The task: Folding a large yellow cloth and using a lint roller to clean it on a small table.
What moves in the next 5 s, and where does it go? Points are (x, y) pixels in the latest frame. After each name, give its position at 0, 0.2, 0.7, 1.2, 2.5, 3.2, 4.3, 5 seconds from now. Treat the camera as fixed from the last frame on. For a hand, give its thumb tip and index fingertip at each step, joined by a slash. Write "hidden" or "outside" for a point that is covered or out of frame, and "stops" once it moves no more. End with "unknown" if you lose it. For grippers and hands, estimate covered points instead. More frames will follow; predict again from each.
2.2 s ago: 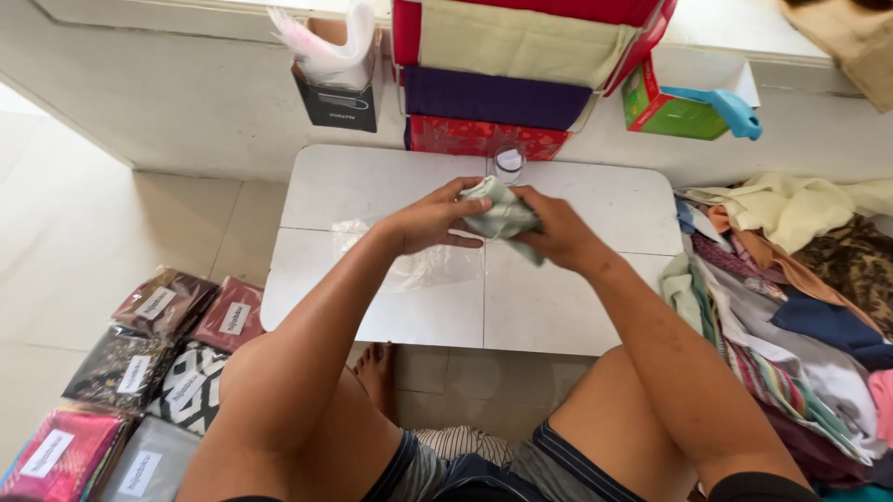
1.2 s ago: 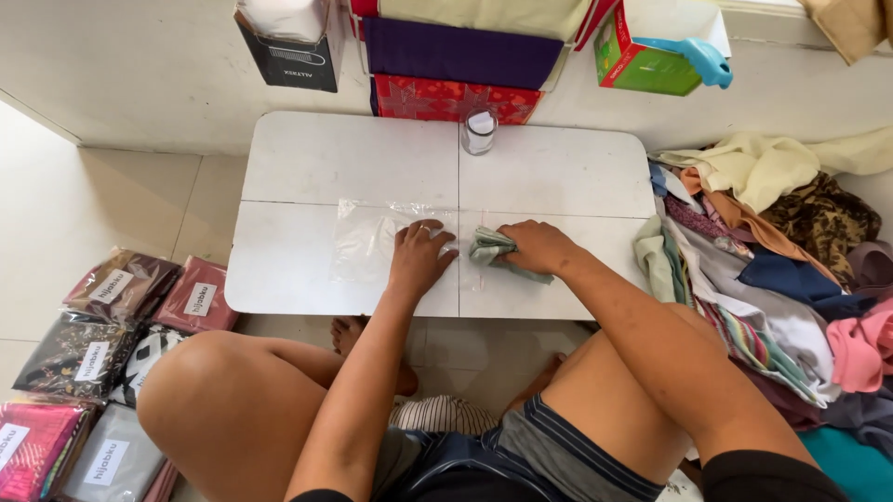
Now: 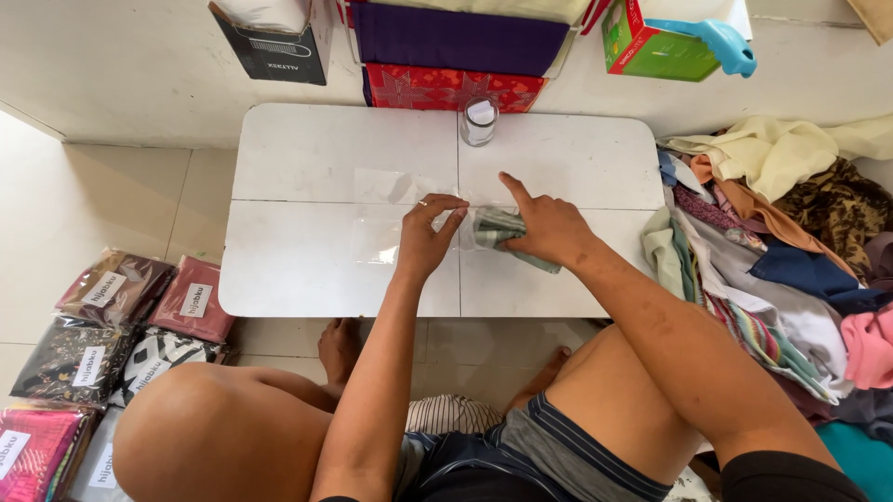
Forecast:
folded sage green cloth: (504, 231) (505, 230) (507, 209) (501, 210) (492, 209) (503, 207) (481, 188) (489, 199)
clear plastic bag: (407, 218) (435, 212) (450, 150) (457, 175) (430, 208) (428, 184) (407, 168) (426, 166)
left hand: (463, 209)/(469, 204) (472, 209)/(476, 203) (421, 209)/(376, 233) (467, 199)/(449, 189) (468, 203)/(488, 199) (445, 195)/(482, 194) (430, 183)/(474, 170) (430, 170)/(492, 164)
right hand: (508, 245)/(506, 181) (500, 240)/(500, 195) (503, 223)/(506, 183) (500, 227)/(506, 172) (505, 228)/(498, 184) (536, 186)/(555, 153) (471, 259)/(482, 188) (483, 258)/(490, 184)

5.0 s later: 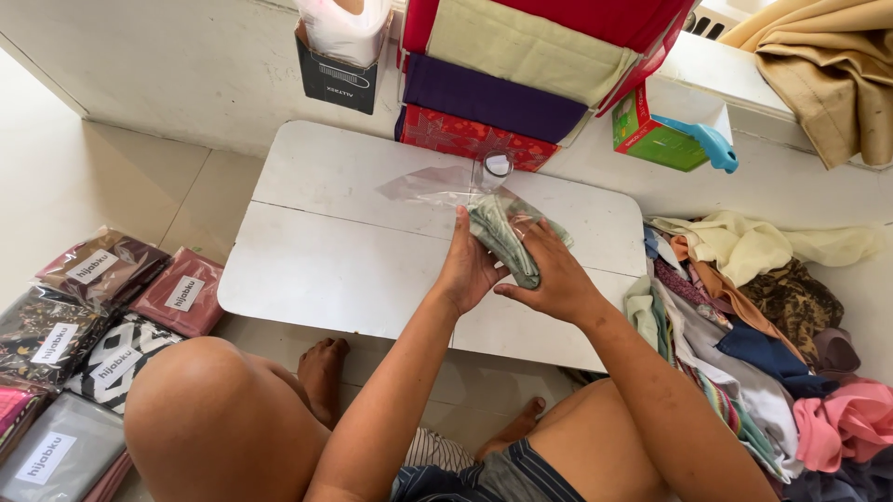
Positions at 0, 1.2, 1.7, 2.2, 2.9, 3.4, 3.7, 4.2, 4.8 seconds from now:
folded sage green cloth: (505, 240) (499, 259) (494, 266) (474, 251) (489, 232) (554, 235) (552, 249) (516, 234) (485, 235)
clear plastic bag: (453, 199) (455, 203) (458, 207) (441, 204) (468, 202) (551, 244) (545, 269) (515, 237) (490, 224)
left hand: (456, 204)/(510, 209) (451, 213)/(469, 228) (450, 223)/(488, 234) (417, 212)/(465, 222) (423, 190)/(486, 198) (527, 232)/(536, 144) (511, 226)/(521, 189) (466, 216)/(476, 206) (453, 181)/(456, 175)
right hand: (492, 293)/(508, 226) (505, 303)/(488, 233) (495, 313)/(480, 236) (496, 288)/(481, 254) (526, 275)/(520, 227) (591, 239)/(591, 207) (592, 251)/(595, 211) (559, 239)/(554, 226) (550, 217)/(552, 210)

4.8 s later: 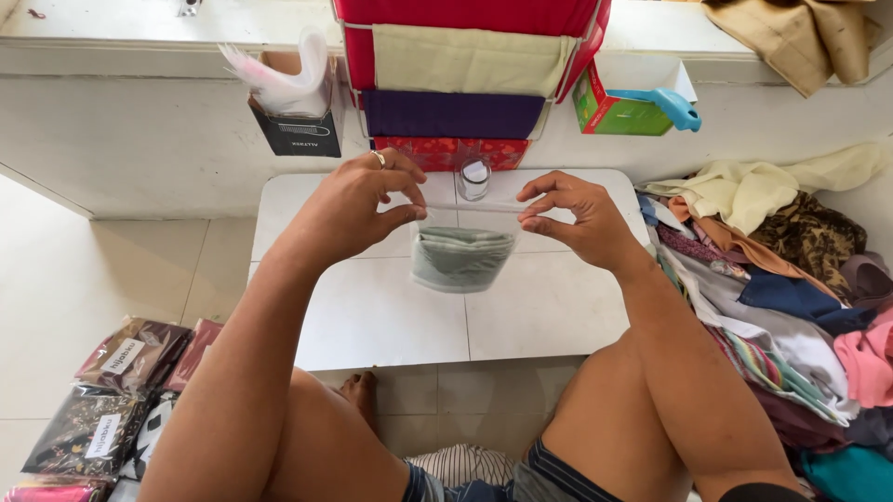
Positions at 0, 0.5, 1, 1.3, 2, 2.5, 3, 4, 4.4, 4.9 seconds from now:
folded sage green cloth: (462, 258) (420, 274) (408, 277) (403, 276) (411, 274) (417, 277) (414, 286) (414, 286) (418, 299) (419, 298)
clear plastic bag: (465, 247) (433, 251) (422, 229) (417, 259) (425, 254) (435, 259) (430, 265) (430, 265) (441, 277) (443, 273)
white hijabku paper label: hidden hidden hidden hidden hidden hidden (470, 161) (482, 241) (523, 252) (498, 249)
left hand: (418, 217)/(420, 211) (436, 206)/(435, 193) (307, 133)/(287, 103) (371, 232)/(354, 188) (417, 306)/(414, 286) (420, 307)/(422, 287) (430, 241)/(430, 239) (463, 231)/(461, 208) (434, 262)/(423, 231) (435, 264)/(433, 244)
right hand: (520, 226)/(521, 219) (463, 289)/(452, 265) (449, 261)/(444, 266) (451, 314)/(456, 323) (480, 177)/(474, 171) (476, 187)/(475, 181) (480, 168)/(474, 164) (484, 241)/(479, 232) (525, 251)/(526, 244) (502, 246)/(499, 243)

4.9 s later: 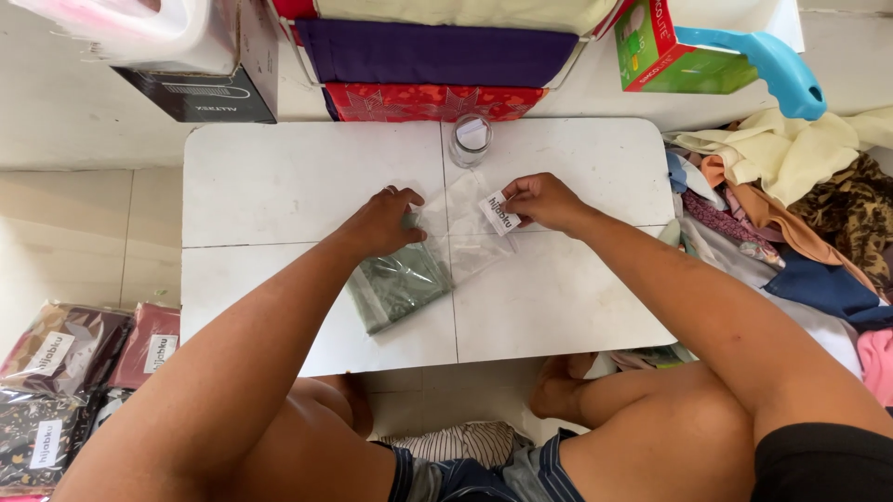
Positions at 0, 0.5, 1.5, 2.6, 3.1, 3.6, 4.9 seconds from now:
folded sage green cloth: (399, 279) (399, 286) (396, 284) (386, 269) (404, 252) (412, 254) (406, 239)
clear plastic bag: (428, 255) (421, 266) (413, 270) (401, 259) (420, 240) (428, 244) (426, 235)
white hijabku paper label: (500, 212) (479, 225) (461, 250) (454, 223) (458, 210) (454, 212) (436, 233)
left hand: (419, 235)/(417, 205) (421, 243)/(416, 205) (412, 265)/(408, 228) (413, 225)/(406, 197) (438, 209)/(428, 175) (448, 206)/(437, 177) (423, 219)/(421, 171)
right hand: (506, 209)/(501, 203) (484, 208)/(479, 214) (472, 251)/(467, 236) (475, 227)/(463, 221) (472, 223)/(469, 198) (470, 217)/(472, 207) (492, 199)/(486, 169)

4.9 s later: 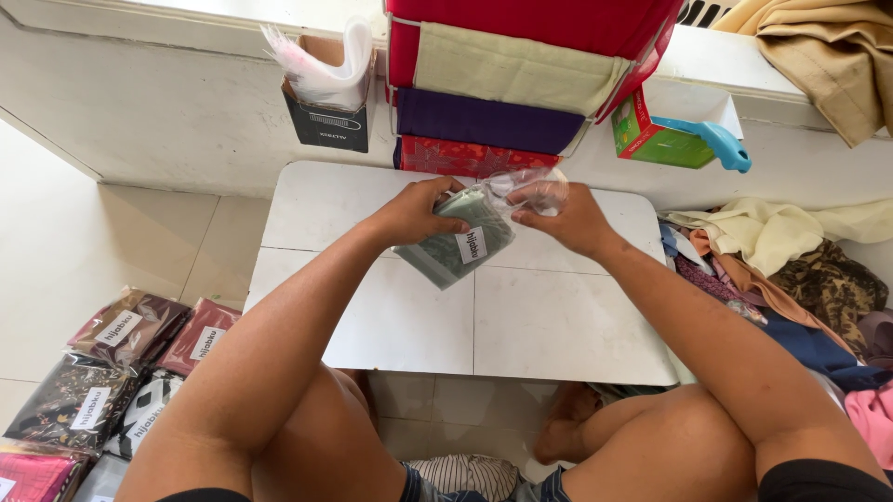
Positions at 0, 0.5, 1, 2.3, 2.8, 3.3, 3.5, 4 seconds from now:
folded sage green cloth: (453, 238) (482, 212) (473, 247) (469, 246) (477, 255) (484, 258) stops
clear plastic bag: (474, 223) (493, 169) (480, 230) (475, 229) (483, 231) (491, 226) (486, 242) (485, 259)
white hijabku paper label: (472, 244) (488, 213) (472, 256) (475, 256) (479, 263) (487, 266) stops
left hand: (464, 231)/(466, 201) (465, 205)/(469, 176) (459, 237)/(464, 218) (445, 220)/(444, 208) (460, 239)/(463, 228) (450, 222)/(450, 227) (449, 227)/(440, 204) (441, 270)/(453, 235)
right hand: (515, 220)/(513, 200) (537, 212)/(540, 154) (531, 227)/(527, 218) (503, 240)/(499, 225) (513, 243)/(510, 229) (526, 230)/(522, 231) (523, 240)/(536, 211) (510, 285)/(517, 241)

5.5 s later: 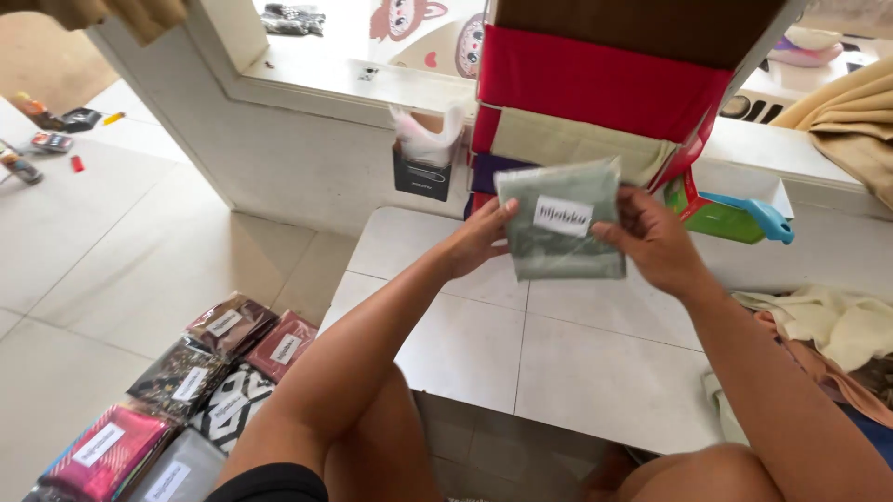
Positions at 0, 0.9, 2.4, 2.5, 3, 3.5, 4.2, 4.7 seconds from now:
folded sage green cloth: (562, 220) (406, 336) outside outside hidden hidden hidden hidden
clear plastic bag: (562, 220) (406, 336) outside outside hidden hidden hidden hidden
white hijabku paper label: (562, 215) (400, 323) outside outside hidden hidden hidden hidden
large pale yellow cloth: (823, 323) (823, 323) (823, 323) (823, 323) (823, 323) (823, 323) (816, 310) (692, 277)
left hand: (518, 195)/(515, 195) (382, 355)/(375, 333) outside outside (430, 295)/(436, 282) (525, 351)/(534, 340) (520, 325)/(529, 305) (626, 323)/(630, 255)
right hand: (597, 233)/(599, 198) (442, 319)/(441, 288) (535, 304)/(527, 279) (547, 311)/(536, 286) (663, 329)/(662, 298) (798, 403)/(842, 381) (802, 345)/(799, 346) (700, 267)/(691, 296)

